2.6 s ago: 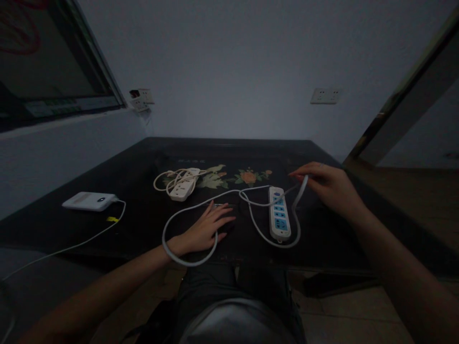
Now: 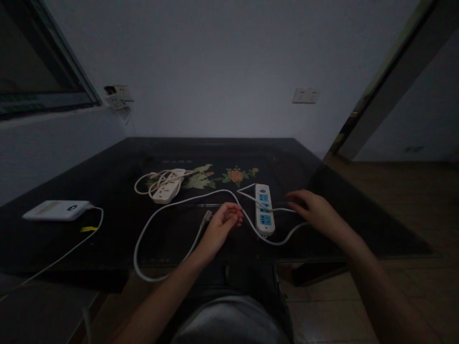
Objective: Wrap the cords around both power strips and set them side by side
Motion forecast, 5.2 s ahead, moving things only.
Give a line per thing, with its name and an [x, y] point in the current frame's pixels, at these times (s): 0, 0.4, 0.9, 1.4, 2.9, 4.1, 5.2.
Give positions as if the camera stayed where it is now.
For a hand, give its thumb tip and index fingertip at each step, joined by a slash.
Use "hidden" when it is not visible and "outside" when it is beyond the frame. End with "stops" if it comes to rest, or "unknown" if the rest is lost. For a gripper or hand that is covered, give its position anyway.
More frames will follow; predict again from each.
white power strip with blue sockets and cord: [264, 208] [263, 207] [256, 203] [234, 194] [232, 203] [237, 201] [244, 205]
left hand: [242, 216]/[242, 211] [257, 210]/[257, 201] [255, 204]/[259, 203] [236, 200]/[235, 189] [223, 206]/[239, 201] [220, 206]/[237, 208] [223, 212]/[240, 216]
right hand: [288, 204]/[285, 200] [258, 207]/[267, 190] [261, 202]/[261, 189] [258, 206]/[252, 205] [255, 227]/[259, 233] [258, 232]/[264, 241] [264, 228]/[269, 230]

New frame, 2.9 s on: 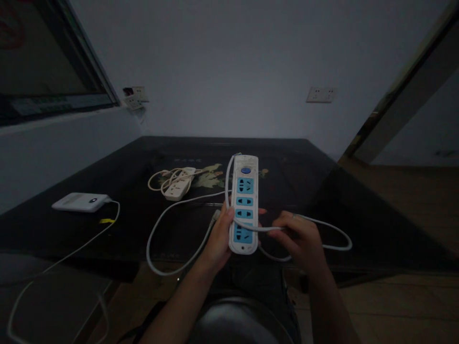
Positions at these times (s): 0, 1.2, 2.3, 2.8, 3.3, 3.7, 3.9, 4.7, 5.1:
white power strip with blue sockets and cord: [245, 204] [249, 201] [255, 205] [269, 224] [255, 213] [247, 201] [245, 197] [234, 193] [237, 196]
left hand: [235, 205]/[250, 202] [232, 206]/[248, 208] [235, 212]/[251, 216] [259, 234]/[250, 214] [249, 220]/[248, 205] [238, 206]/[241, 201] [233, 204]/[237, 201] [226, 202]/[234, 204] [229, 203]/[234, 204]
right hand: [267, 229]/[271, 236] [269, 234]/[275, 244] [275, 230]/[280, 233] [258, 196]/[267, 195] [244, 200]/[251, 202] [232, 197]/[235, 200] [232, 203]/[230, 202] [240, 208]/[237, 208] [237, 222]/[235, 213]

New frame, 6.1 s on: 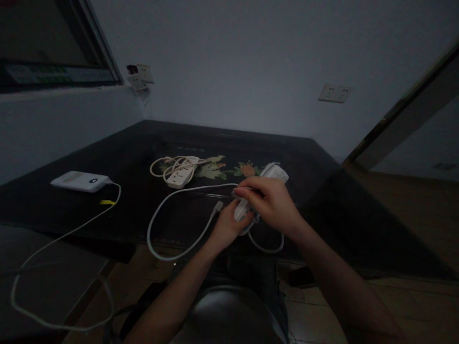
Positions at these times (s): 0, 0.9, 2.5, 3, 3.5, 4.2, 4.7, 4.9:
white power strip with blue sockets and cord: [259, 192] [249, 189] [235, 183] [258, 206] [269, 238] [258, 208] [232, 183] [231, 181]
left hand: [255, 213]/[253, 204] [243, 201]/[249, 199] [222, 197]/[241, 200] [230, 230]/[242, 215] [240, 249]/[248, 232] [245, 222]/[240, 198] [226, 198]/[224, 189] [223, 195]/[223, 190]
right hand: [235, 189]/[236, 197] [257, 206]/[252, 211] [261, 209]/[268, 222] unknown

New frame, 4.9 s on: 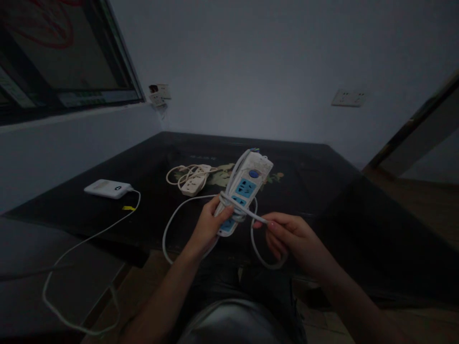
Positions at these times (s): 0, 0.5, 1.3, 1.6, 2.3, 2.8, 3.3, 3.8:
white power strip with blue sockets and cord: [243, 191] [234, 196] [239, 202] [286, 264] [285, 251] [274, 234] [271, 228] [254, 209]
left hand: [235, 205]/[235, 200] [220, 203]/[238, 207] [218, 222]/[241, 216] [247, 292]/[263, 246] [264, 275]/[266, 241] [261, 257]/[262, 222] [257, 254]/[258, 220] [247, 233]/[244, 208]
right hand: [262, 222]/[251, 230] [276, 221]/[277, 236] [282, 229]/[292, 247] [273, 226]/[288, 235] [266, 224]/[275, 231] [282, 240]/[277, 242] [279, 240]/[268, 235] [261, 239]/[248, 236]

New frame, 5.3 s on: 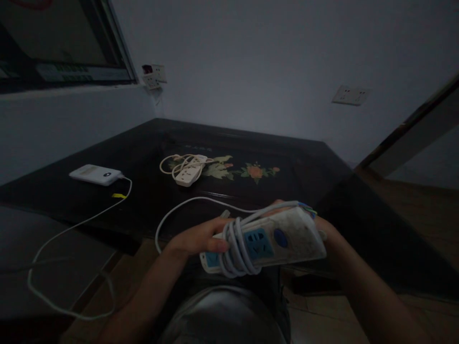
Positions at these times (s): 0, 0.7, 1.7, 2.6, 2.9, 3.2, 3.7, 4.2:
white power strip with blue sockets and cord: [260, 243] [255, 223] [243, 202] stops
left hand: [231, 247]/[250, 238] [241, 242]/[245, 214] [238, 225]/[234, 198] [238, 220]/[227, 195] [237, 219]/[225, 197] [239, 215]/[228, 195] [231, 206]/[227, 197] [235, 211]/[225, 198]
right hand: [259, 230]/[264, 232] [254, 209]/[254, 213] [252, 216]/[244, 215] [258, 218]/[247, 221] [260, 212]/[249, 218] [257, 219]/[245, 218] [254, 220]/[242, 218] [255, 213]/[245, 212]

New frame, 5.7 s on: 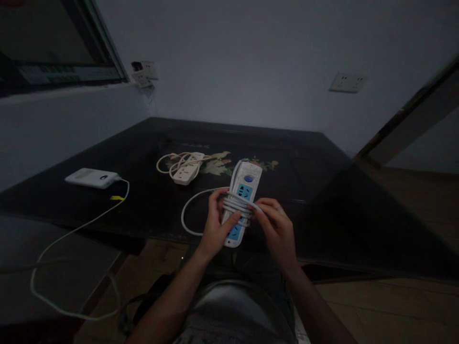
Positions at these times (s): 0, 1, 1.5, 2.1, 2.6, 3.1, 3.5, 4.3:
white power strip with blue sockets and cord: [241, 202] [236, 197] [234, 196] [263, 245] [255, 217] [243, 194] [239, 190] [236, 209]
left hand: [240, 212]/[226, 193] [228, 212]/[239, 207] [219, 212]/[245, 212] [222, 269]/[244, 226] [241, 238]/[244, 208] [237, 214]/[232, 191] [233, 206]/[230, 193] [206, 223]/[239, 234]
right hand: [256, 211]/[247, 209] [275, 216]/[272, 231] [268, 219]/[276, 230] [259, 220]/[269, 222] [256, 201]/[259, 206] [254, 209]/[245, 199] [252, 209]/[255, 222] [257, 211]/[262, 218]

